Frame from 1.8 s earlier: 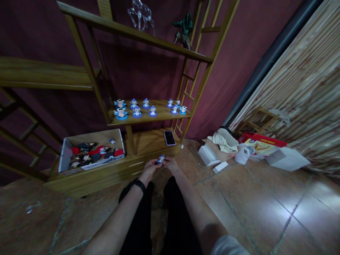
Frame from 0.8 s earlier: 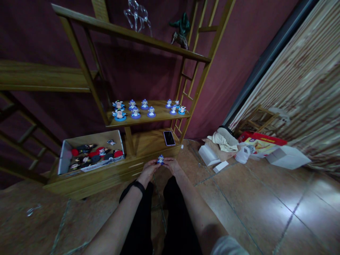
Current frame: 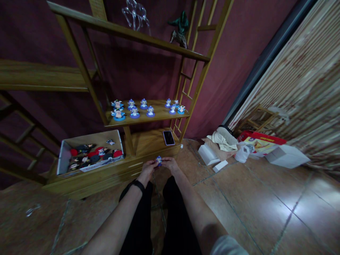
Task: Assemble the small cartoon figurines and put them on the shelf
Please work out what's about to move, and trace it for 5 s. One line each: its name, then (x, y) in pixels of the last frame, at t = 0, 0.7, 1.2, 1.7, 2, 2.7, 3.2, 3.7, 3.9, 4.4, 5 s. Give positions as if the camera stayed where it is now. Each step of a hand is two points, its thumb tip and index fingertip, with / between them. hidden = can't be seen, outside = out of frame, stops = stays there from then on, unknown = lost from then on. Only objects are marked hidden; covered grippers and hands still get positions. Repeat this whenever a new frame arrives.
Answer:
purple cartoon figurine on purple base: (159, 161) (160, 159) (158, 159) (158, 159) (158, 158) (169, 152) (170, 152) (173, 150) (174, 136) (159, 101) (160, 105)
left hand: (161, 163)/(159, 161) (158, 162)/(157, 160) (157, 161)/(156, 160) (159, 162)/(157, 159) (160, 164)/(157, 159) (169, 151)/(167, 151) (168, 152)/(167, 151) (167, 150)/(166, 150) (163, 148)/(163, 147) (163, 146)/(163, 146) (161, 144)/(161, 144)
right hand: (159, 162)/(162, 161) (160, 160)/(161, 158) (160, 160)/(161, 158) (159, 160)/(159, 158) (159, 161)/(158, 158) (170, 154)/(170, 150) (171, 153)/(170, 150) (172, 150)/(173, 147) (173, 137)/(174, 133) (159, 103)/(157, 97) (160, 107)/(157, 102)

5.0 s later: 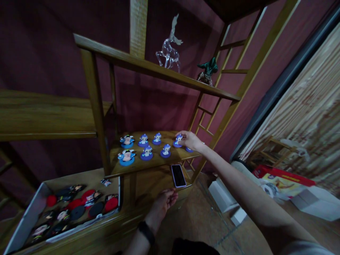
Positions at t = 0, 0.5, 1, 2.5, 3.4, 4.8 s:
purple cartoon figurine on purple base: (178, 141) (179, 148) hidden (179, 149) stops
right hand: (178, 143)/(175, 137) (180, 151)/(177, 145) (165, 151)/(159, 144) (180, 152)/(174, 146) (192, 145)/(187, 140) unknown

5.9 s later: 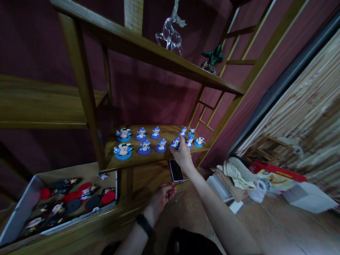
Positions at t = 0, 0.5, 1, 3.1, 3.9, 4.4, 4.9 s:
small purple and white figurine: hidden hidden hidden hidden (153, 209) (157, 201) (163, 197)
left hand: (174, 186)/(174, 185) (173, 186)/(173, 184) (167, 187)/(166, 184) unknown
right hand: (172, 147)/(179, 135) (173, 148)/(179, 135) (173, 191)/(174, 181) (159, 201)/(157, 203) (156, 202)/(152, 203) (159, 200)/(158, 197) (165, 197)/(165, 194)

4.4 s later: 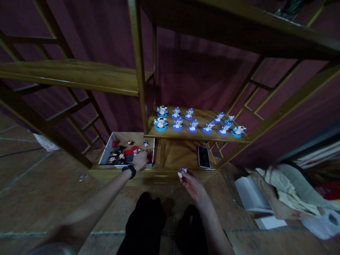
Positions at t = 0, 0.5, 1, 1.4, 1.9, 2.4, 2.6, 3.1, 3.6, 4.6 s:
small purple and white figurine: (182, 173) (187, 172) (201, 168) (204, 168) (201, 167) (201, 168) (201, 168) (200, 168) (198, 168) (195, 164)
round red figurine base: hidden (135, 158) (192, 171) (197, 169) (194, 169) stops
left hand: (147, 161)/(147, 159) (143, 159)/(141, 157) (194, 172)/(192, 170) (197, 169)/(195, 168) (195, 167)/(192, 167) stops
right hand: (183, 173)/(183, 170) (189, 172)/(189, 170) (201, 169)/(202, 165) (203, 168)/(204, 164) (199, 168)/(200, 164) (198, 168)/(200, 164) (199, 168)/(200, 165) (198, 169)/(200, 165) (196, 170)/(197, 166) (199, 169)/(200, 164)

